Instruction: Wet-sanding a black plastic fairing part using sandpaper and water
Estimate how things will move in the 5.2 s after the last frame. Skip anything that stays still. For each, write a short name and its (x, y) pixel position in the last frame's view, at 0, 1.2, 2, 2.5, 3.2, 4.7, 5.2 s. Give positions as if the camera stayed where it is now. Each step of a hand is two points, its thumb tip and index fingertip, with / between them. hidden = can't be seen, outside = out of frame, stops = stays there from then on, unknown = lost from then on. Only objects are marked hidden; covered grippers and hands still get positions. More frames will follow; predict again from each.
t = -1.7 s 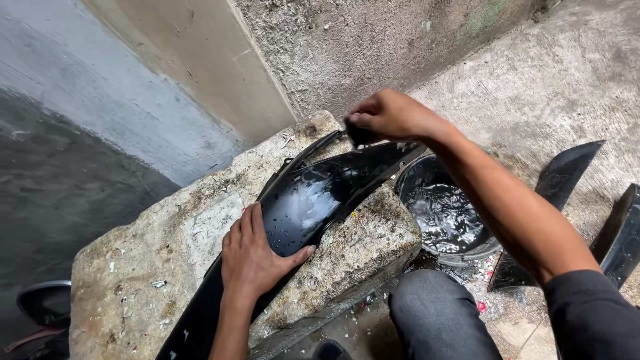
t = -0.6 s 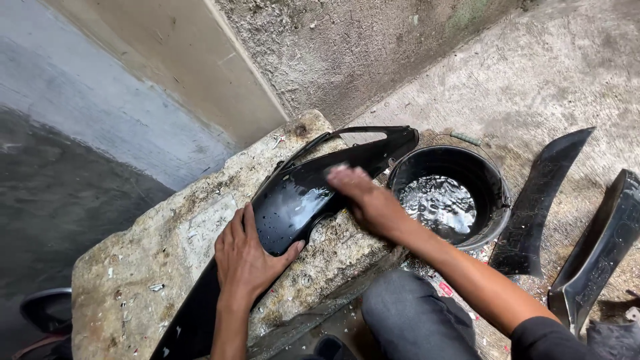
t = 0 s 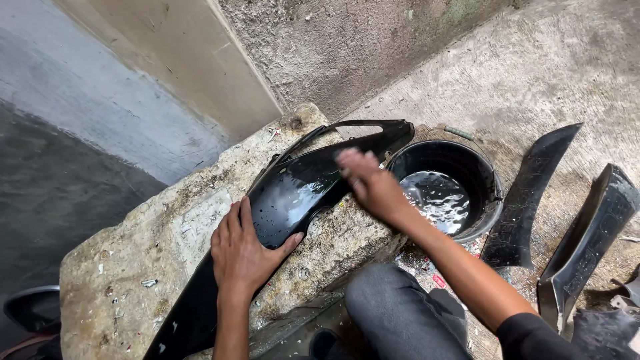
small dark piece of sandpaper: hidden (380, 145) (308, 188) (309, 184) (312, 179) hidden hidden
right hand: (351, 176)/(341, 166) (377, 156)/(375, 145) (321, 200)/(305, 192) (325, 183)/(316, 172) (322, 192)/(309, 182) (333, 177)/(325, 167) (341, 167)/(335, 156)

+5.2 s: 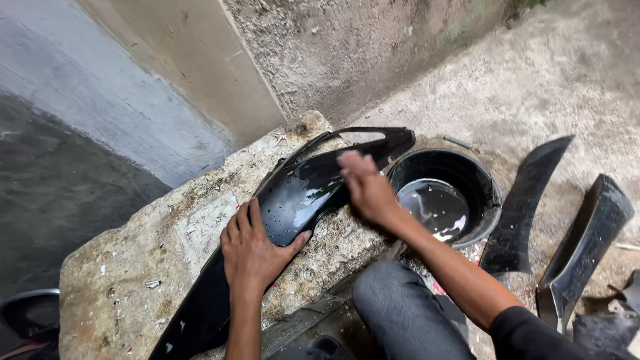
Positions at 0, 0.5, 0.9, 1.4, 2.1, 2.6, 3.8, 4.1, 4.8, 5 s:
right hand: (344, 173)/(338, 162) (361, 169)/(355, 160) (379, 155)/(373, 150) (359, 155)/(353, 150) (360, 156)/(357, 149) (364, 157)/(361, 150) (331, 169)/(327, 159) (365, 163)/(358, 152) (367, 162)/(363, 151) (333, 174)/(329, 163)

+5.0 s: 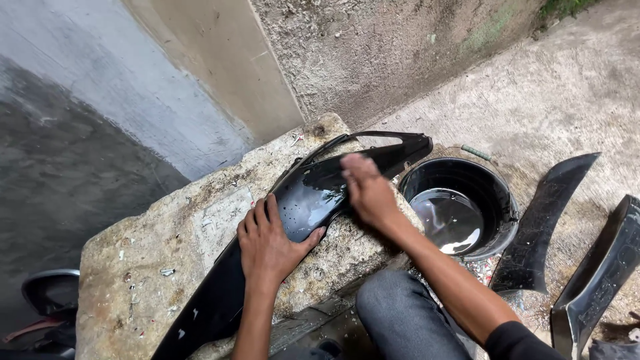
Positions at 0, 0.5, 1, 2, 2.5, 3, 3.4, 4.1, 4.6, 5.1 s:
small dark piece of sandpaper: (388, 152) (390, 150) (393, 149) (344, 163) (318, 171) (362, 157) (393, 147) stops
right hand: (346, 174)/(343, 163) (367, 164)/(364, 155) (385, 156)/(380, 149) (346, 175)/(337, 168) (323, 186)/(313, 175) (331, 175)/(327, 166) (386, 155)/(381, 147) (363, 159)/(361, 152) (384, 153)/(379, 147) (383, 157)/(380, 150)

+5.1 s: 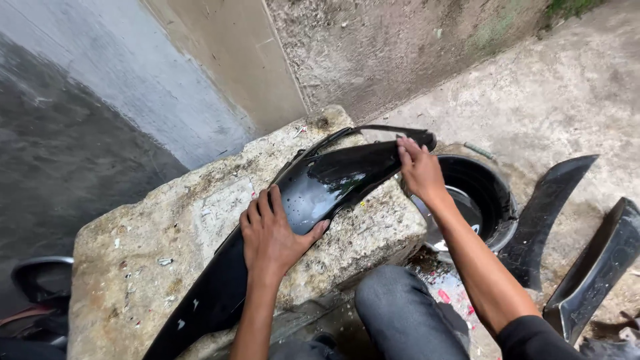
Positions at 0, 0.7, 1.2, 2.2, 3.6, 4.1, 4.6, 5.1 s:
right hand: (392, 152)/(388, 146) (381, 157)/(379, 151) (399, 152)/(395, 145) (369, 175)/(364, 161) (380, 169)/(381, 152) (390, 159)/(392, 151) (397, 153)/(397, 143) (390, 155)/(391, 145)

